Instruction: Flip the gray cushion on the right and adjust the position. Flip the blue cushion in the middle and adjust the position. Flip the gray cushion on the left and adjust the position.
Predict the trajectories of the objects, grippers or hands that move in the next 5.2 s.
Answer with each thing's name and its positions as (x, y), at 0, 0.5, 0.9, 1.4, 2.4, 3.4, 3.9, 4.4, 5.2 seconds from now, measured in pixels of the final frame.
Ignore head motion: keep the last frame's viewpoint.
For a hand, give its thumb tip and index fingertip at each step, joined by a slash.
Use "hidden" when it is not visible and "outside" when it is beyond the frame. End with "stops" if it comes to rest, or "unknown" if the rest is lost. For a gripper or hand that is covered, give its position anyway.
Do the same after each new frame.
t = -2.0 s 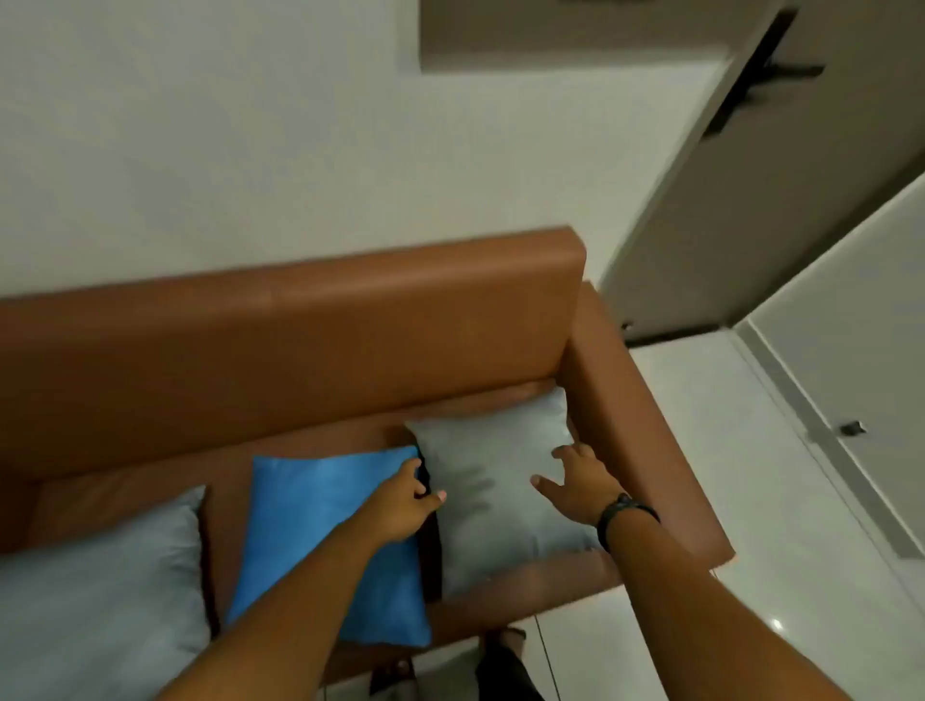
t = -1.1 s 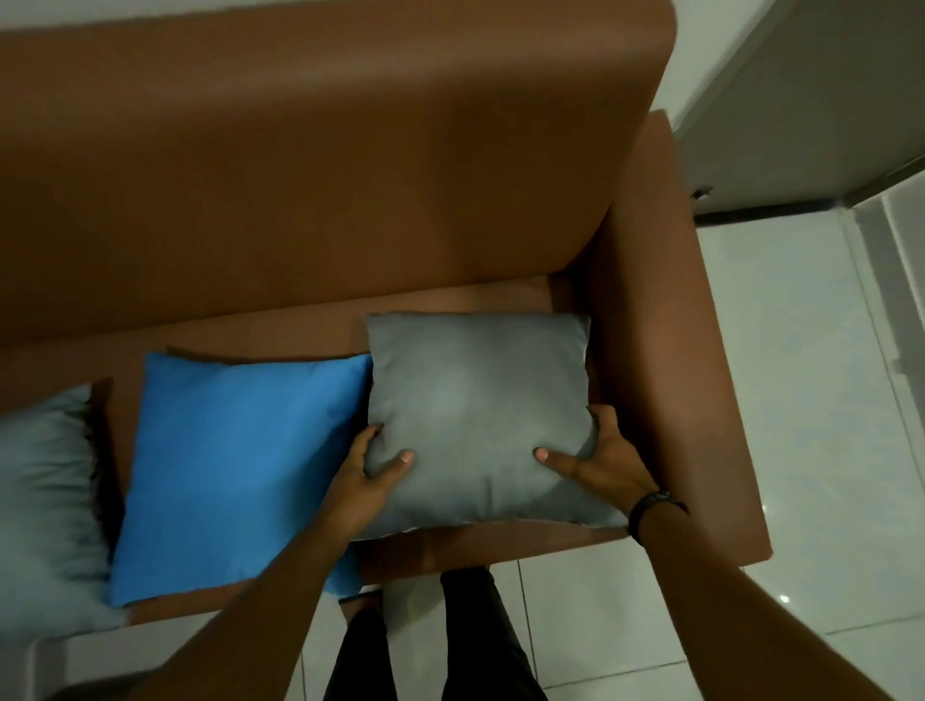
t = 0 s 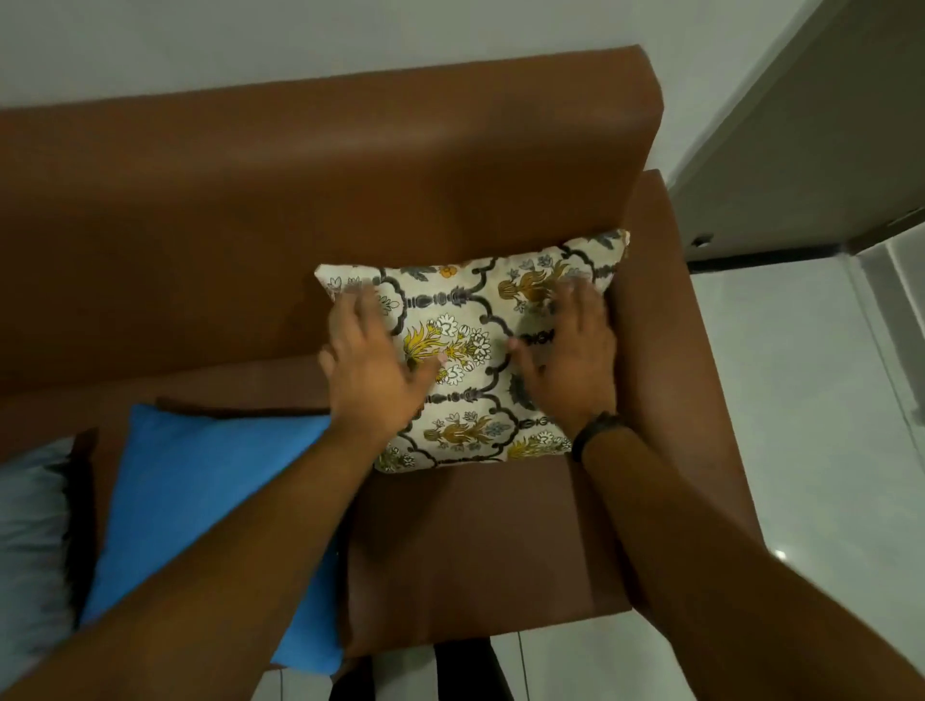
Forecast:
gray and cream floral cushion: (470, 354) (501, 341) (493, 356) stops
blue cushion with fan pattern: (217, 520) (217, 520) (233, 540) (184, 564) (74, 392) outside stops
gray and cream floral cushion: (32, 556) (32, 556) (32, 556) (32, 556) (32, 556) outside outside outside outside
left hand: (444, 352)/(371, 284) (454, 400)/(503, 354) (219, 491)/(170, 460) (67, 649)/(65, 595) (157, 422)/(74, 345) outside outside outside outside
right hand: (509, 339)/(559, 287) (491, 419)/(511, 329) (425, 511)/(473, 472) (260, 634)/(299, 558) (187, 395)/(225, 324) outside/(29, 597) outside (7, 396)/outside outside

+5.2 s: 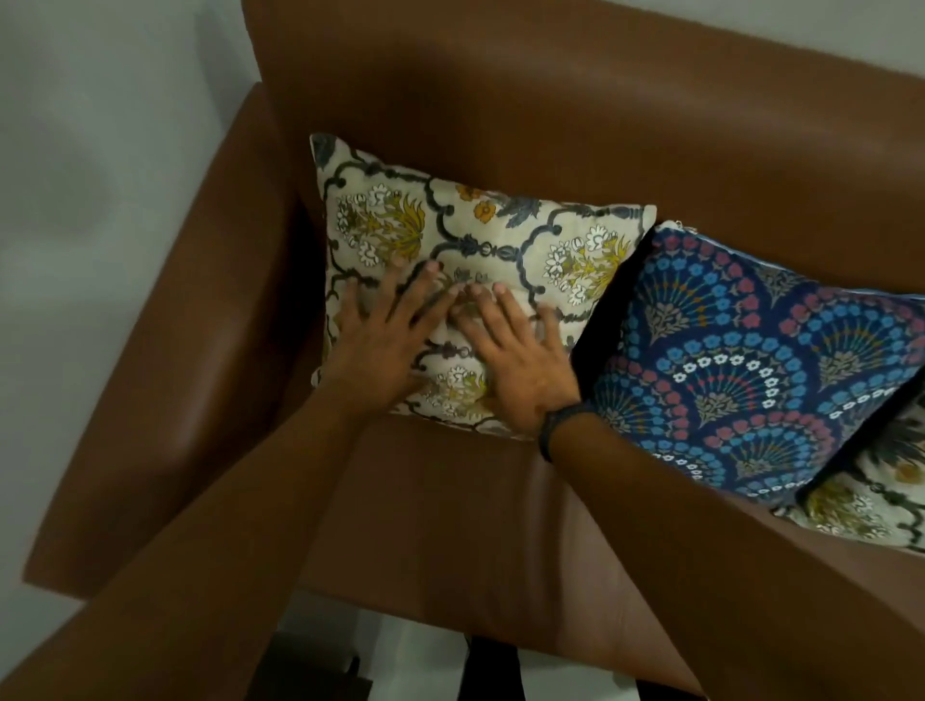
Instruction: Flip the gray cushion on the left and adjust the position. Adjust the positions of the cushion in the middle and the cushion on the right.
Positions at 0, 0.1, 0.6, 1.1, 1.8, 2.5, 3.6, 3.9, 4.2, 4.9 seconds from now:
blue cushion with fan pattern: (752, 369) (752, 369) (752, 369) (752, 369) (752, 369) (752, 369) (788, 380) (788, 358) (758, 333) (701, 343)
gray and cream floral cushion: (465, 289) (467, 292) (474, 298) (361, 286) (321, 279) (333, 277) (419, 306) stops
left hand: (435, 390)/(444, 283) (405, 376)/(405, 266) (440, 359)/(384, 240) (369, 352)/(219, 309) (345, 348)/(209, 340) (343, 336)/(212, 340) (702, 401)/(658, 310) (692, 415)/(611, 344) (693, 403)/(599, 352) (799, 486)/(782, 488)
right hand: (474, 398)/(466, 301) (502, 381)/(528, 272) (494, 367)/(587, 287) (438, 322)/(445, 178) (403, 286)/(364, 149) (416, 291)/(396, 180) (799, 411)/(869, 364) (837, 389)/outside (813, 351)/(917, 236) outside

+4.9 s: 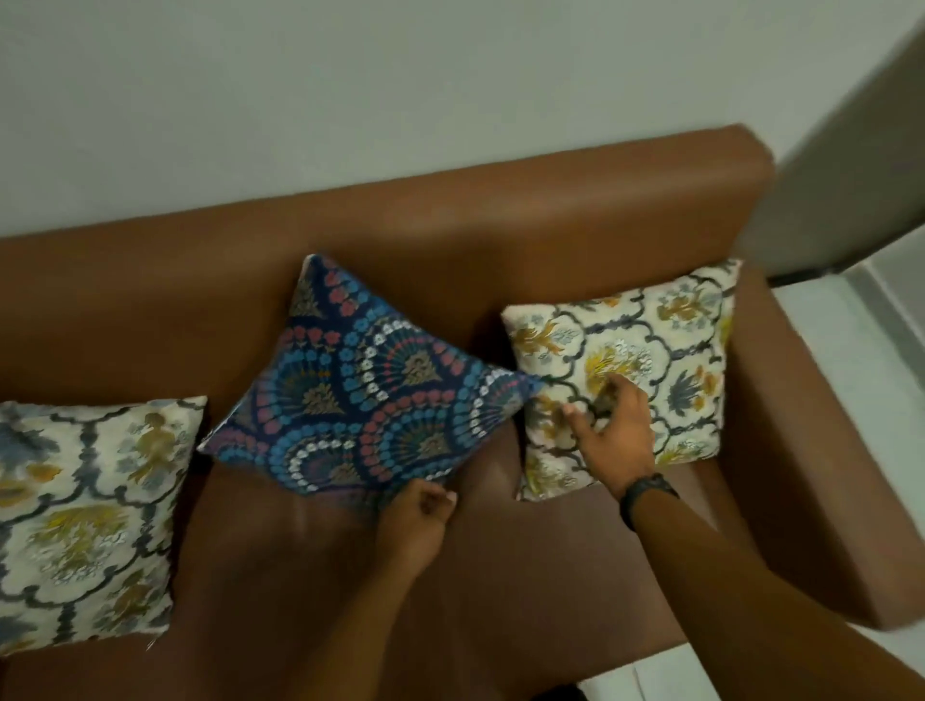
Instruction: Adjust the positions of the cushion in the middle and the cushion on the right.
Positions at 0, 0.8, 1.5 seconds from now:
gray and cream floral cushion: (629, 376) (659, 360) (672, 338)
left hand: (453, 490)/(447, 497) (632, 417)/(557, 379) (646, 403)/(564, 390)
right hand: (564, 404)/(607, 378) (696, 358)/(736, 318) (692, 345)/(733, 278)

